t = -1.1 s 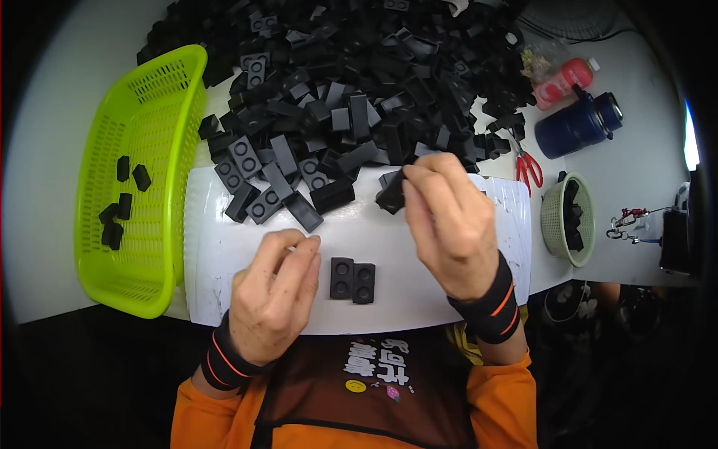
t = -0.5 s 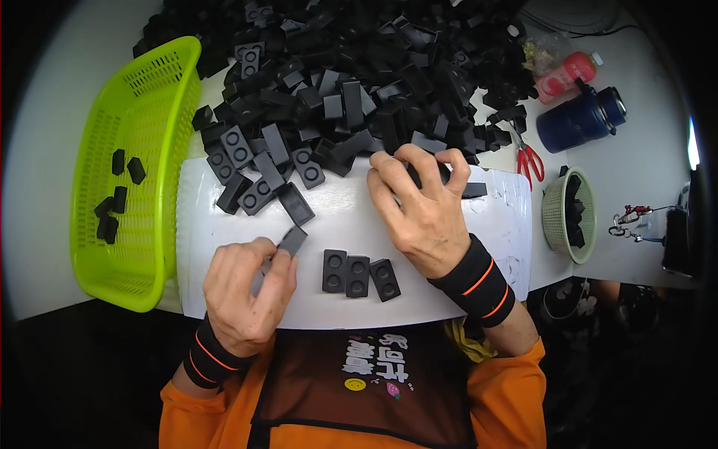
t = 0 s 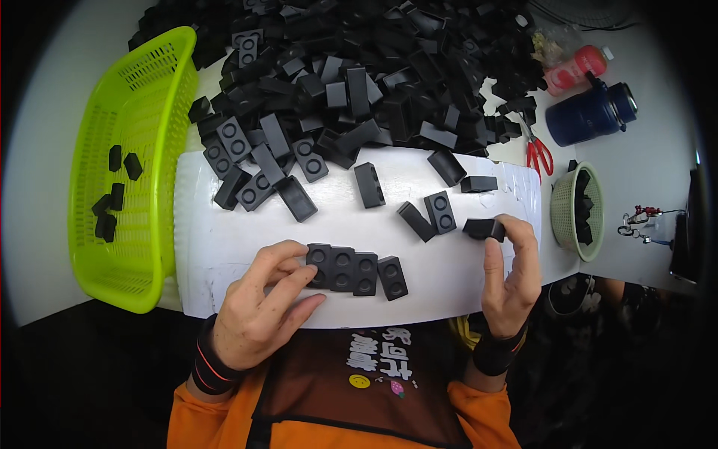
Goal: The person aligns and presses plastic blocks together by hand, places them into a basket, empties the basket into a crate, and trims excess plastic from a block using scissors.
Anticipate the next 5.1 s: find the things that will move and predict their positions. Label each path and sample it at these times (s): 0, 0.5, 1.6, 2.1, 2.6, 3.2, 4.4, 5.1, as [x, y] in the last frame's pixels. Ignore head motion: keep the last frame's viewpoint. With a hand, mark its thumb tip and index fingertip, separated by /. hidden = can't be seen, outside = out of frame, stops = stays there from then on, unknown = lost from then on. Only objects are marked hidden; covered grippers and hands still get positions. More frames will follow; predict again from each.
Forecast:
black plastic block: [319, 266] [335, 274] [313, 285] [314, 292] [316, 299] [319, 301] [313, 284] [297, 214]
black plastic block: [342, 269] [362, 276] [336, 284] [332, 291] stops
black plastic block: [365, 274] [384, 283] [359, 286] [349, 299] stops
black plastic block: [392, 277] [404, 283] [383, 282] [388, 291] [388, 291] [394, 292] [363, 297] [363, 297]
black plastic block: [482, 229] hidden [406, 284] [413, 287] [416, 300] [407, 302] [379, 293] [379, 293]
left hand: [317, 314]/[310, 270] [343, 307]/[345, 249] [321, 316]/[315, 279] [300, 290]/[288, 260] [309, 320]/[298, 274] [313, 325]/[306, 278] [294, 345]/[294, 231] [217, 249]/[302, 147]
right hand: [488, 241]/[500, 219] [390, 308]/[407, 249] [390, 309]/[397, 274] [411, 306]/[435, 256] [403, 322]/[423, 273] [407, 317]/[401, 270] [436, 243]/[457, 198] [484, 124]/[492, 112]

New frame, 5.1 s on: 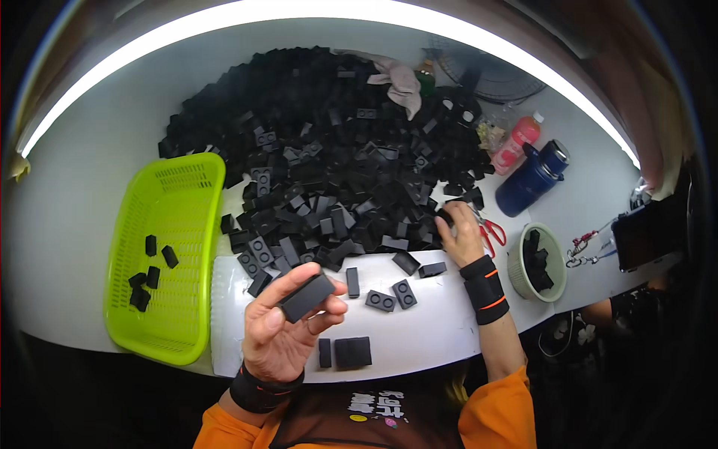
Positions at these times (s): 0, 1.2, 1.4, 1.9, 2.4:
red-handled scissors: [488, 228] [393, 327] [381, 325] [383, 327] [481, 255]
black plastic block: [306, 296] [333, 297] [333, 304] [335, 305] [344, 316]
left hand: [265, 312]/[306, 260] [348, 319]/[306, 276] [349, 326]/[309, 290] [354, 326]/[312, 289] [360, 337]/[324, 296]
right hand: [438, 219]/[443, 208] [366, 350]/[395, 296] [351, 352]/[383, 293] [360, 349]/[391, 299] [453, 255]/[479, 236]

